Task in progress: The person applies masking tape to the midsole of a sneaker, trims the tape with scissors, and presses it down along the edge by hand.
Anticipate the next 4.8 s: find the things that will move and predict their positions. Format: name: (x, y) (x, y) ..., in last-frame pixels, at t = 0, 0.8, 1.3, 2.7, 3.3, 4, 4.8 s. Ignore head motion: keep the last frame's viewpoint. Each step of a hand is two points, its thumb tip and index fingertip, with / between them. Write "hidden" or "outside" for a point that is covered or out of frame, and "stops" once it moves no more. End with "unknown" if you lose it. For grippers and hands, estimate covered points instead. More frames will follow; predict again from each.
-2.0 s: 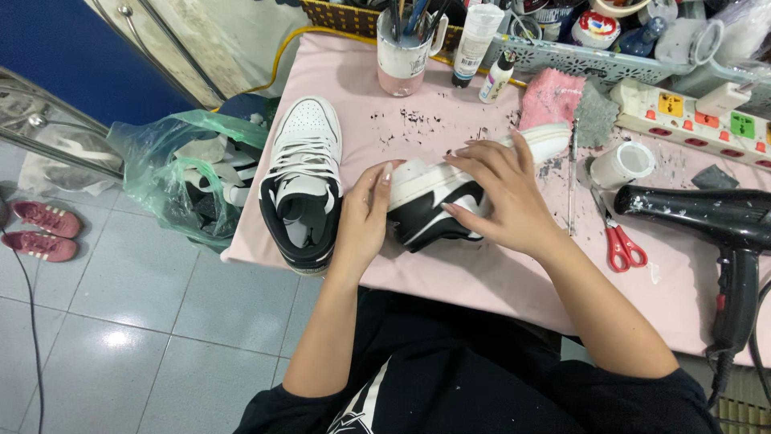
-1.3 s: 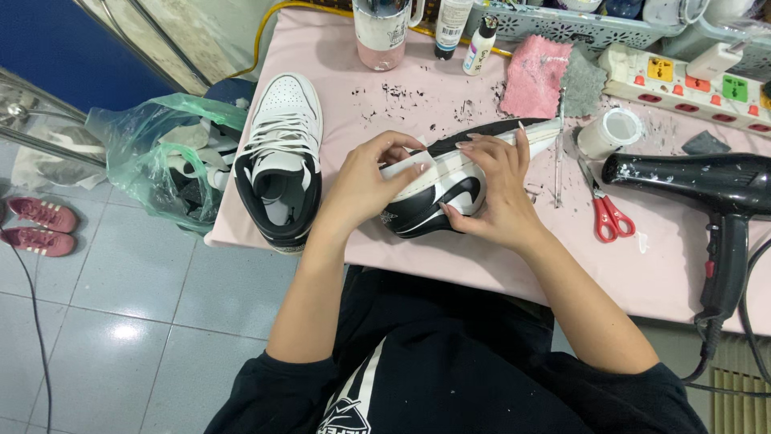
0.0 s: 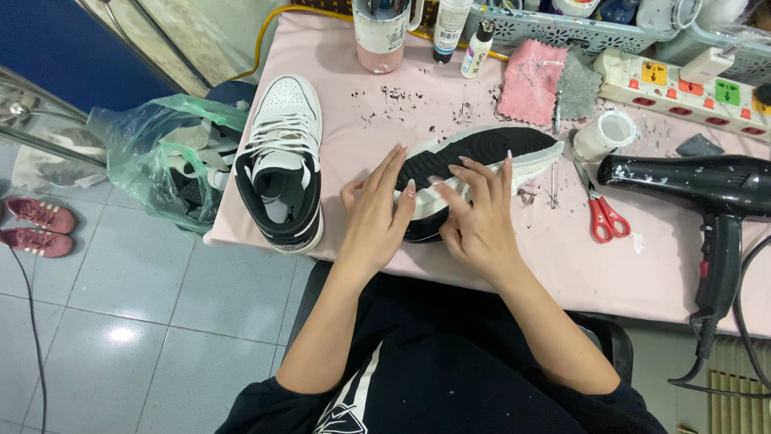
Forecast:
white and black sneaker: (470, 175) (479, 178) (481, 176) (524, 171) (573, 151) (537, 138) (523, 138)
left hand: (409, 191)/(400, 153) (419, 175)/(436, 144) (442, 159)/(443, 135) (463, 226)/(448, 127) (479, 213)/(506, 164) (398, 165)/(397, 137) (460, 176)/(401, 136)
right hand: (454, 216)/(433, 179) (437, 217)/(411, 203) (428, 216)/(409, 196) (633, 156)/(644, 120) (708, 127)/(660, 87) (727, 196)/(692, 110) (649, 181)/(611, 130)

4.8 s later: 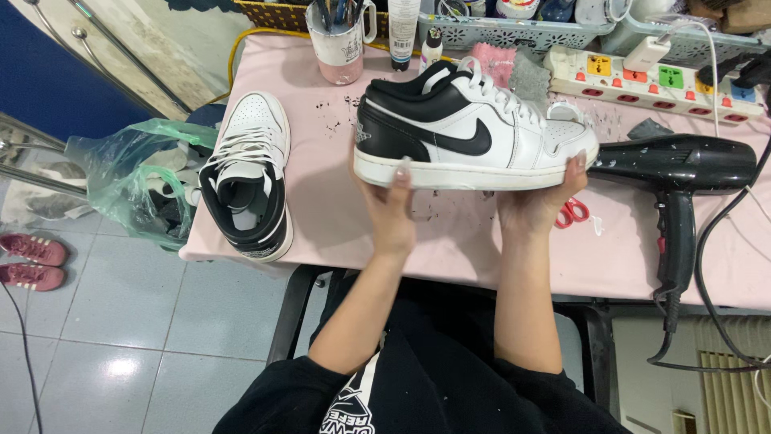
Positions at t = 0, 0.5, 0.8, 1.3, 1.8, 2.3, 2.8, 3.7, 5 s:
white and black sneaker: (470, 133) (500, 113) (479, 109) (482, 110) (472, 109) (468, 111) (435, 110) (446, 115) (447, 116)
left hand: (413, 171)/(360, 140) (430, 177)/(392, 153) (416, 176)/(385, 166) (418, 181)/(383, 167) (421, 192)/(372, 177) (418, 188)/(377, 180) (391, 180)/(360, 174) (402, 180)/(370, 177) (405, 180)/(371, 180)
right hand: (585, 163)/(554, 121) (624, 77)/(601, 39) (491, 180)/(508, 154) (484, 182)/(502, 163) (492, 159)/(500, 173) (505, 163)/(500, 181) (504, 184)/(508, 156) (471, 181)/(479, 173) (471, 175)/(488, 167)

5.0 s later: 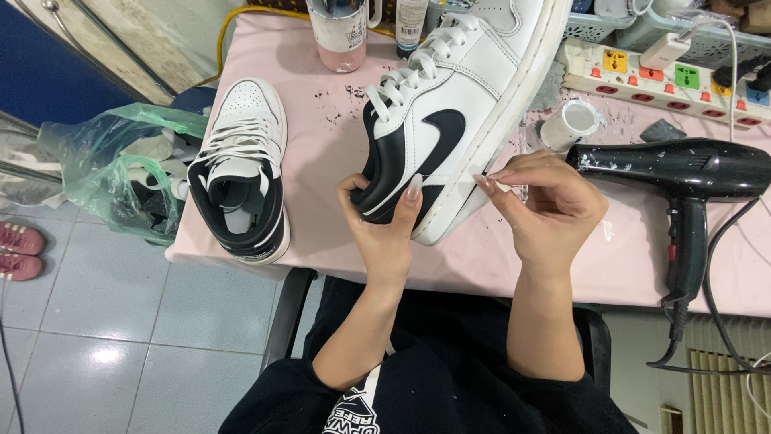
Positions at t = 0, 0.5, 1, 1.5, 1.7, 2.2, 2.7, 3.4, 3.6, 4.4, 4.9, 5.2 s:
white and black sneaker: (460, 118) (456, 118) (453, 118) (464, 122) (469, 122) (457, 120) (446, 116) (440, 118) (445, 117) (402, 113) (401, 107) (405, 106)
left hand: (413, 187)/(375, 184) (411, 187)/(372, 184) (410, 190)/(372, 186) (413, 197)/(373, 190) (414, 197)/(375, 189) (408, 193)/(377, 189) (407, 196)/(376, 190) (410, 203)/(373, 199) (414, 205)/(377, 200) (384, 194)/(360, 183) (377, 175)/(362, 175) (378, 178)/(374, 169)
right hand: (485, 183)/(505, 176) (480, 183)/(495, 176) (475, 175)/(497, 169) (500, 161)/(525, 155) (505, 156)/(543, 152) (470, 211)/(485, 185) (463, 216)/(492, 160) (499, 162)/(487, 130) (494, 186)/(493, 160) (438, 258)/(452, 208) (443, 260)/(471, 217) (451, 262)/(479, 235)

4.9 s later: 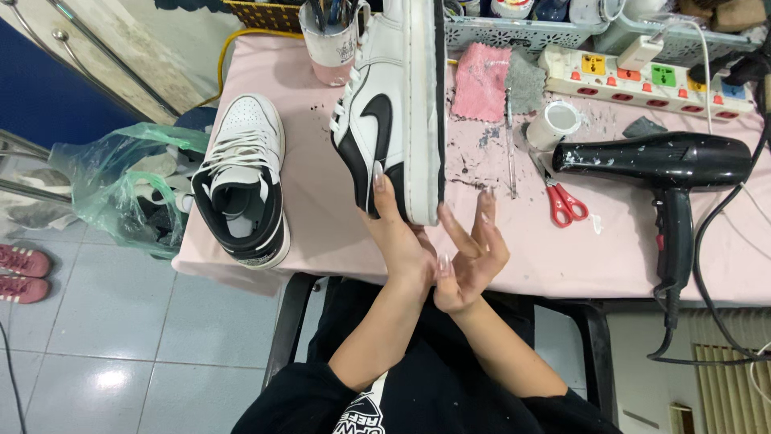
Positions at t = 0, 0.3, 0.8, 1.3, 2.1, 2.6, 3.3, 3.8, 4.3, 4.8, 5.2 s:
white and black sneaker: (392, 115) (395, 114) (401, 112) (449, 117) (493, 162) (457, 156) (438, 160) (422, 152) (428, 142) (406, 174) (399, 161)
left hand: (372, 178)/(358, 181) (373, 182)/(369, 175) (391, 193)/(357, 190) (408, 186)/(372, 180) (351, 175)/(354, 152) (369, 168)/(409, 140) (359, 151)/(394, 122) (324, 170)/(358, 124) (336, 147)/(365, 116) (381, 143)/(412, 132) (348, 195)/(384, 176)
right hand: (437, 257)/(461, 214) (446, 260)/(470, 232) (453, 242)/(485, 191) (487, 148)/(481, 175) (538, 204)/(578, 164) (451, 225)/(551, 196) (491, 255)/(536, 188) (479, 214)/(537, 164) (466, 248)/(557, 175) (426, 291)/(468, 221) (424, 264)/(462, 242)

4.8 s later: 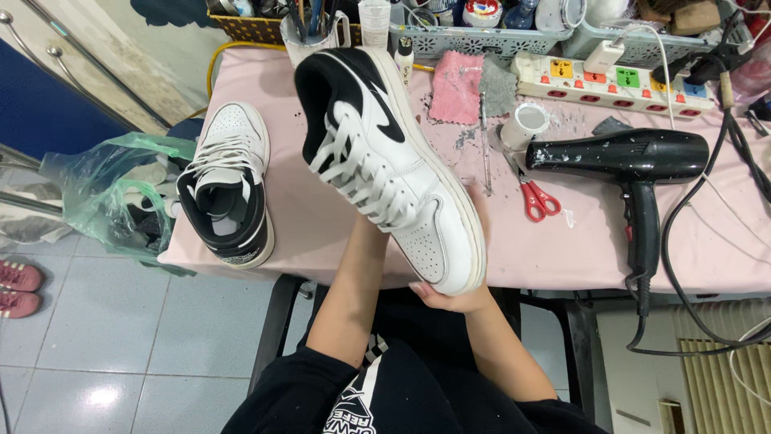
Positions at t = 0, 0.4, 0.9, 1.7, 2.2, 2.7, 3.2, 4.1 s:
white and black sneaker: (392, 169) (384, 155) (374, 147) (409, 165) (391, 161) (483, 115) (460, 133) (453, 125)
roll of masking tape: hidden hidden hidden hidden hidden outside outside (505, 148)
left hand: (368, 140)/(398, 130) (337, 189)/(371, 171) (346, 186)/(356, 170) (316, 206)/(317, 172) (340, 167)/(374, 143) (441, 60)/(431, 34) outside (471, 203)/(478, 184)
right hand: (410, 278)/(448, 209) (409, 252)/(442, 228) (441, 244)/(486, 149) (405, 229)/(472, 200) (405, 260)/(467, 189) (455, 174)/(530, 140) (445, 181)/(494, 149) (515, 178)/(535, 156)

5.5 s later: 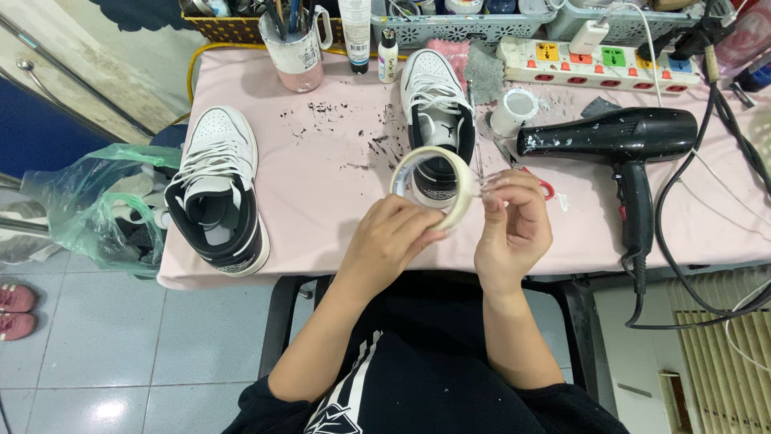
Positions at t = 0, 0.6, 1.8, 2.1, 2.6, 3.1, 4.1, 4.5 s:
roll of masking tape: (431, 189) (410, 232) (364, 190) (361, 189) (360, 184) hidden hidden hidden
left hand: (441, 235)/(435, 216) (421, 258)/(433, 217) (412, 204)/(406, 198) (408, 200)/(400, 196) (408, 195)/(399, 189) (406, 193)/(399, 172) (413, 193)/(428, 147) (413, 192)/(428, 148)
right hand: (486, 191)/(491, 194) (528, 209)/(527, 210) (485, 199)/(492, 192) (476, 198)/(478, 187) (477, 189)/(477, 178) (476, 174)/(473, 167) (448, 203)/(472, 163) (459, 201)/(488, 150)

